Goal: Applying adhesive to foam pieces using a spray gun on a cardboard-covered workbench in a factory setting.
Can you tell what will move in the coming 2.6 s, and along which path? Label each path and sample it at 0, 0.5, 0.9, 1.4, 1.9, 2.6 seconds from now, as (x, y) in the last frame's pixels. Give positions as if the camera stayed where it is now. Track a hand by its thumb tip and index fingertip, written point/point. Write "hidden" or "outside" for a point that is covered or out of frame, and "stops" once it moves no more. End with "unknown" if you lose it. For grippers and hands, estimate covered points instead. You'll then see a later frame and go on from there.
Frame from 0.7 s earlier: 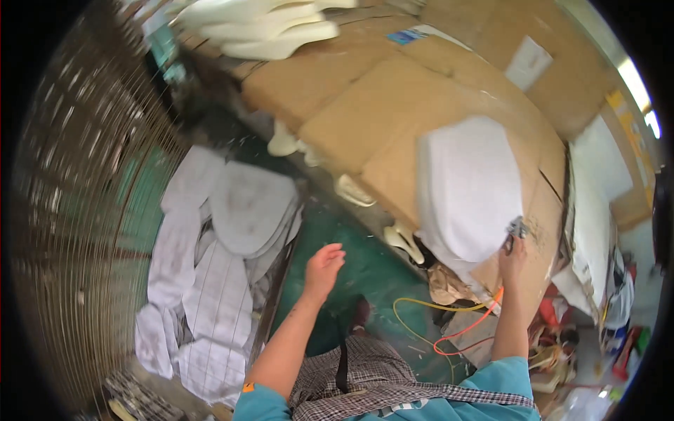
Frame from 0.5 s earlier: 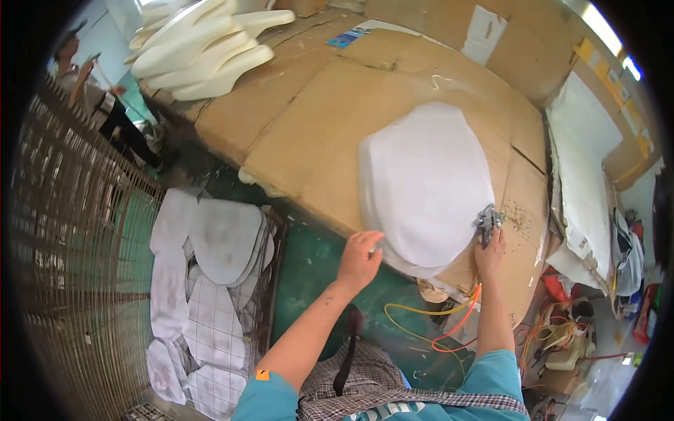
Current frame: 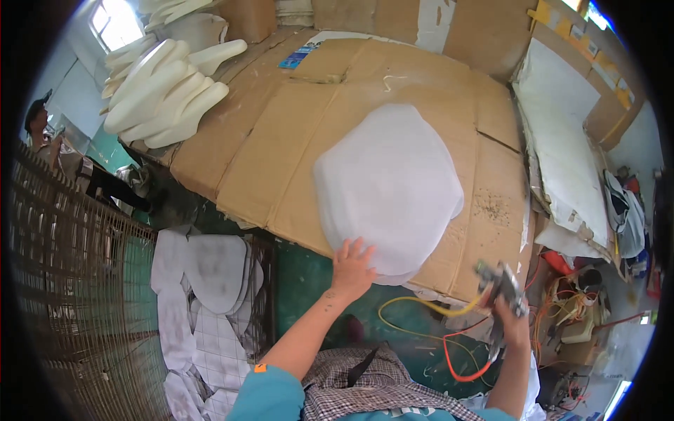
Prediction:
metal spray gun: (503, 286) (517, 363) (532, 361) (521, 365) (533, 346) (519, 372)
left hand: (371, 270)/(369, 249) (291, 308)/(287, 300) (303, 305)/(301, 299) (343, 259)/(339, 248) (350, 243)/(342, 237) (359, 240)/(355, 235)
right hand: (495, 298)/(491, 286) (504, 376)/(516, 340) (518, 376)/(528, 352) (508, 381)/(518, 353) (520, 360)/(525, 343) (508, 387)/(520, 356)

